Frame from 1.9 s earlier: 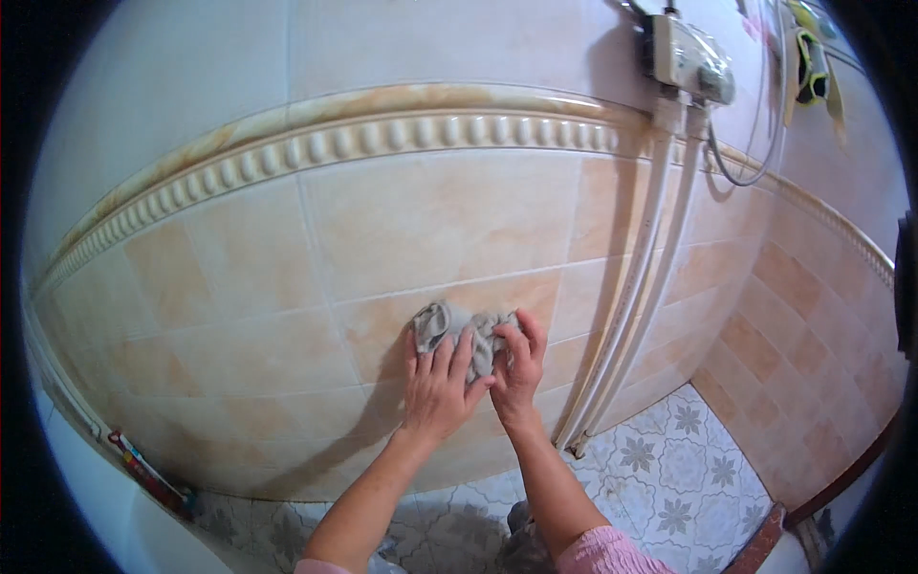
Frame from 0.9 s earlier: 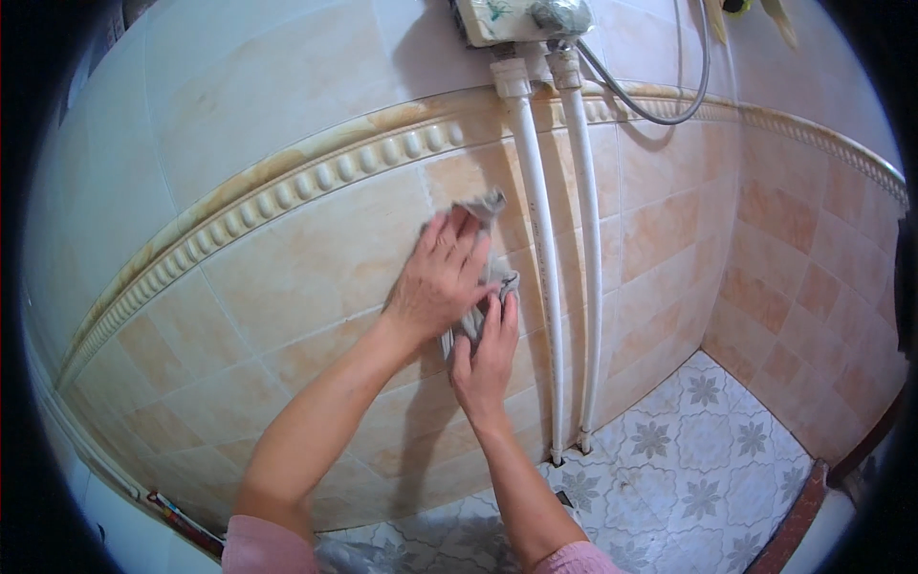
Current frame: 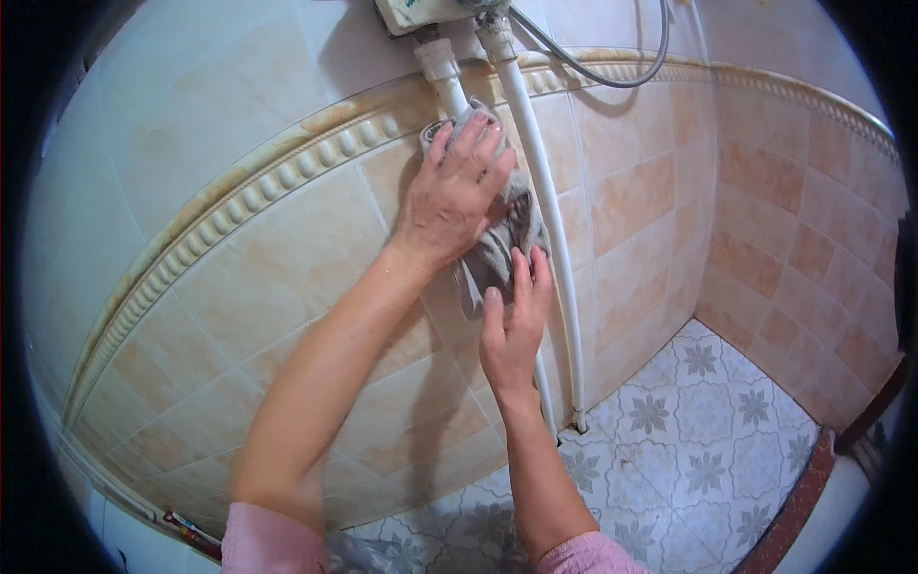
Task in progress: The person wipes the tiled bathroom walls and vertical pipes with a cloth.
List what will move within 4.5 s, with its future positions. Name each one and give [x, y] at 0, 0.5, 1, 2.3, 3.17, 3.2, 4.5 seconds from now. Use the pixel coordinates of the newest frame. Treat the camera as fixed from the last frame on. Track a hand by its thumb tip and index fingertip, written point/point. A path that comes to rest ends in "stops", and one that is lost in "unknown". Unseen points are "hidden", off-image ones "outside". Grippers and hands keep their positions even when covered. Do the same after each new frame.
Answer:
gray cleaning cloth: [496, 222] [522, 289] [423, 240] [270, 203] [167, 311] [161, 308] [326, 442]
left hand: [493, 196]/[510, 160] [526, 321]/[535, 299] [391, 252]/[398, 228] [258, 239]/[246, 197] [176, 346]/[150, 324] [169, 342]/[143, 320] [326, 457]/[316, 449]
right hand: [494, 296]/[523, 258] [493, 326]/[523, 306] [396, 316]/[415, 275] [284, 252]/[288, 191] [196, 350]/[169, 313] [188, 346]/[162, 309] [341, 443]/[314, 444]

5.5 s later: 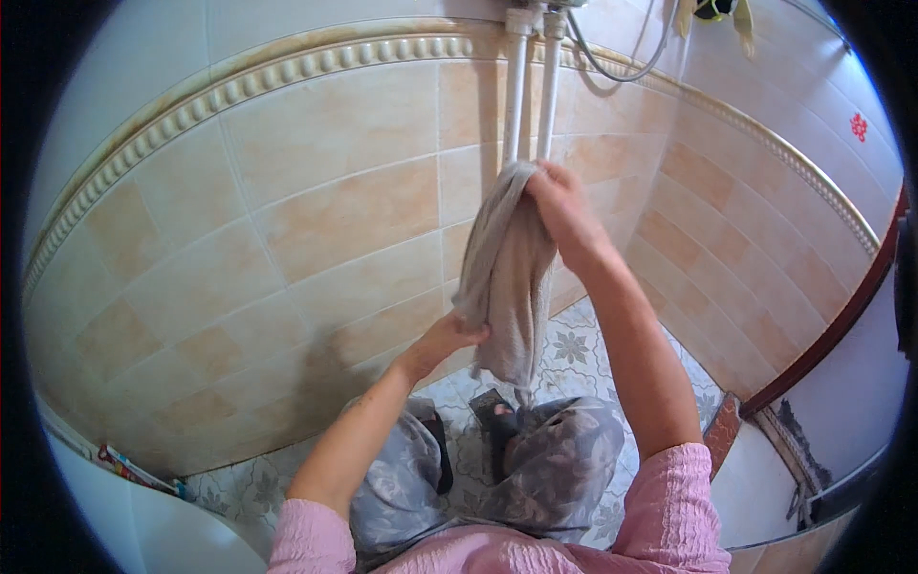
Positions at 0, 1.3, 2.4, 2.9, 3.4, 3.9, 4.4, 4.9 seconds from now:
gray cleaning cloth: [506, 273] [535, 344] [515, 369] [500, 371] [511, 318] [521, 88] [541, 164] [536, 171]
left hand: [490, 333]/[489, 310] [501, 317]/[493, 335] [484, 324]/[491, 324] [466, 361]/[462, 362] [462, 294]/[463, 282] [516, 93]/[530, 67] [526, 154]/[539, 143] [544, 184]/[550, 172]
right hand: [527, 178]/[518, 187] [569, 285]/[574, 282] [556, 309]/[548, 323] [554, 340]/[553, 326] [562, 324]/[551, 303] [526, 112]/[531, 78] [563, 157]/[564, 141] [549, 168]/[551, 154]

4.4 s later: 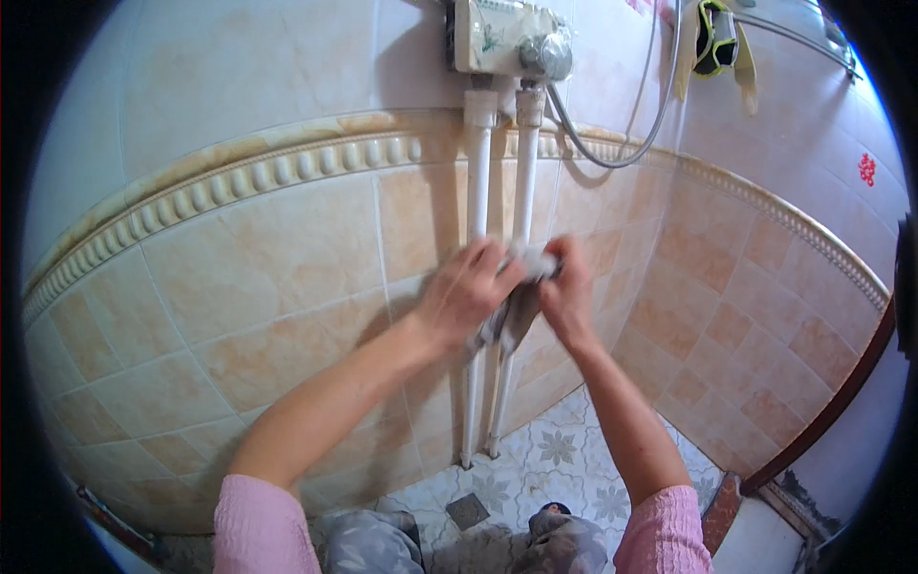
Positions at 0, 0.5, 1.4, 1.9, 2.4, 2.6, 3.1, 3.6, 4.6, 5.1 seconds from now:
gray cleaning cloth: [516, 287] [514, 288] [481, 378] [534, 355] [507, 382] [486, 427] [610, 414] [652, 460] [656, 530] [647, 568]
left hand: [497, 279]/[513, 265] [522, 303]/[530, 288] [471, 390]/[483, 374] [508, 358]/[523, 340] [502, 405]/[511, 389] [490, 425]/[499, 417] [595, 431]/[595, 417] outside outside outside
right hand: [544, 273]/[547, 253] [529, 284]/[532, 266] [482, 401]/[488, 373] [544, 356]/[555, 332] [497, 403]/[510, 389] [492, 428]/[495, 419] [633, 410]/[624, 417] [685, 434]/[670, 438] [687, 509]/[678, 510] [672, 555]/[667, 556]

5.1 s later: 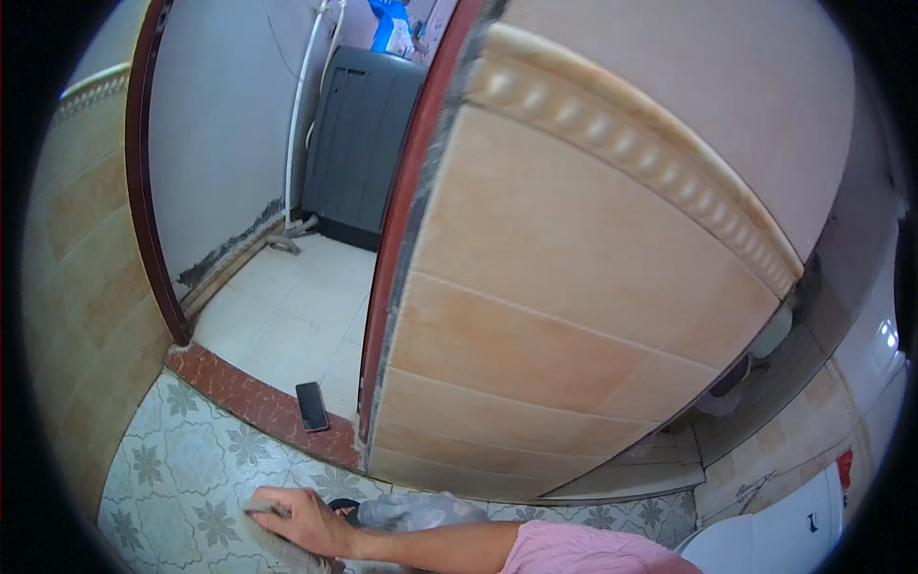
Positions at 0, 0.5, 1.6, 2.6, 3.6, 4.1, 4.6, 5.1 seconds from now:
gray cleaning cloth: [280, 542] [383, 513] [756, 215] [742, 131] [598, 200] [465, 375] [657, 294] [595, 361]
left hand: [313, 543]/[318, 545] [396, 528]/[309, 464] [728, 117]/[745, 109] [722, 117]/[744, 56] [579, 213]/[566, 145] [458, 387]/[439, 356] [660, 320]/[699, 291] [583, 380]/[614, 356]
right hand: [254, 518]/[256, 515] [385, 505]/[375, 488] [811, 200]/[819, 190] [760, 135]/[795, 110] [627, 197]/[642, 140] [498, 381]/[475, 364] [697, 317]/[709, 304] [619, 380]/[638, 347]

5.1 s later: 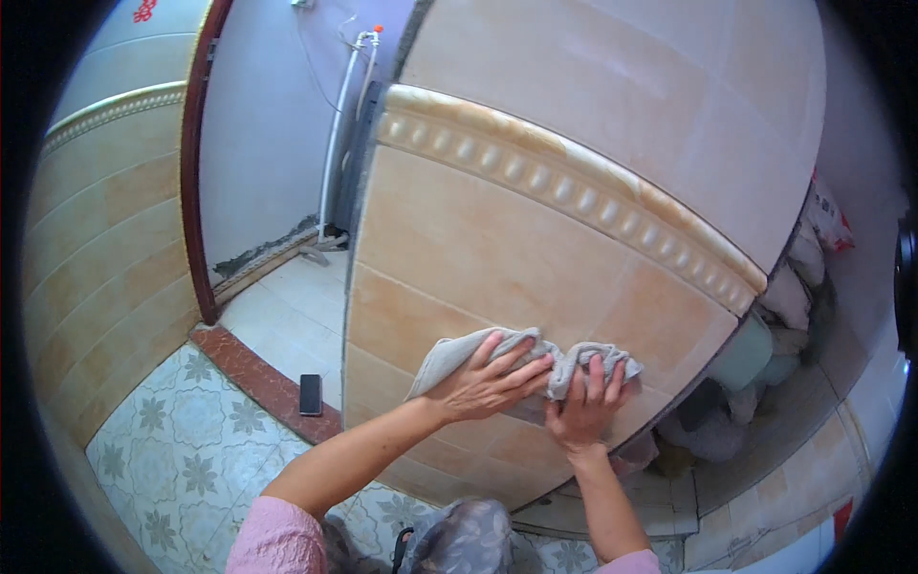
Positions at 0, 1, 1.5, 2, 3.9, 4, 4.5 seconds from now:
gray cleaning cloth: [534, 370] [438, 172] [430, 366] [558, 356] [609, 356] [612, 321] [567, 285]
left hand: [524, 388]/[552, 367] [430, 191]/[422, 141] [424, 380]/[413, 347] [540, 367]/[562, 339] [586, 366]/[616, 356] [583, 335]/[613, 317] [523, 303]/[550, 280]
right hand: [557, 391]/[579, 362] [478, 175]/[462, 131] [452, 374]/[437, 353] [576, 374]/[591, 354] [637, 379]/[654, 352] [637, 343]/[658, 315] [589, 315]/[595, 287]

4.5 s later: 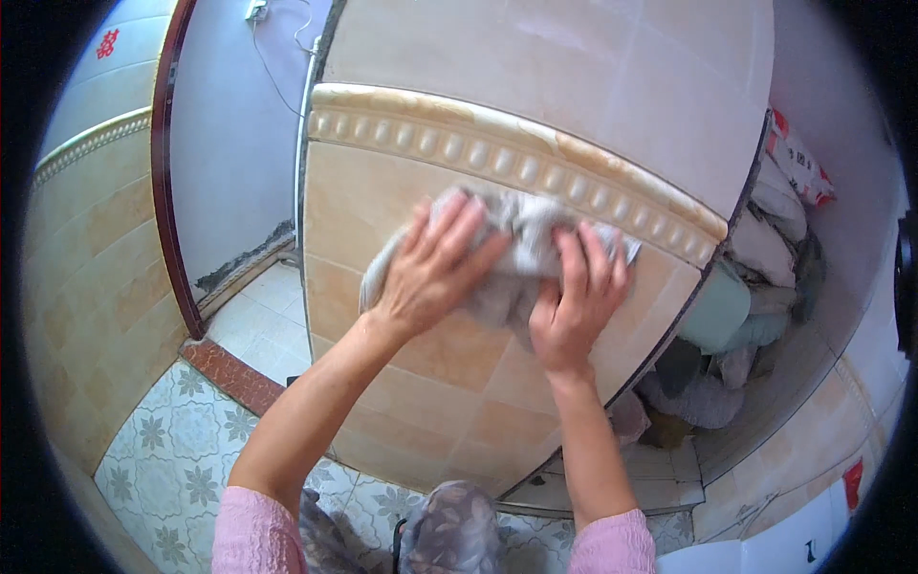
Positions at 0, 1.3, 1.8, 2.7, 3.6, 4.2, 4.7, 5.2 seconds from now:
gray cleaning cloth: [509, 251] [424, 162] [624, 212] [394, 308] [387, 342] [576, 374] [472, 439] [508, 432]
left hand: [470, 275]/[491, 248] [413, 179]/[402, 127] [605, 236]/[638, 201] [380, 336]/[381, 297] [373, 370]/[373, 347] [537, 410]/[567, 388] [440, 452]/[461, 445] [480, 445]/[498, 435]
right hand: [536, 279]/[535, 249] [471, 169]/[449, 127] [668, 229]/[683, 202] [436, 317]/[412, 298] [402, 358]/[389, 329] [588, 389]/[607, 369] [489, 450]/[494, 436] [525, 439]/[547, 424]

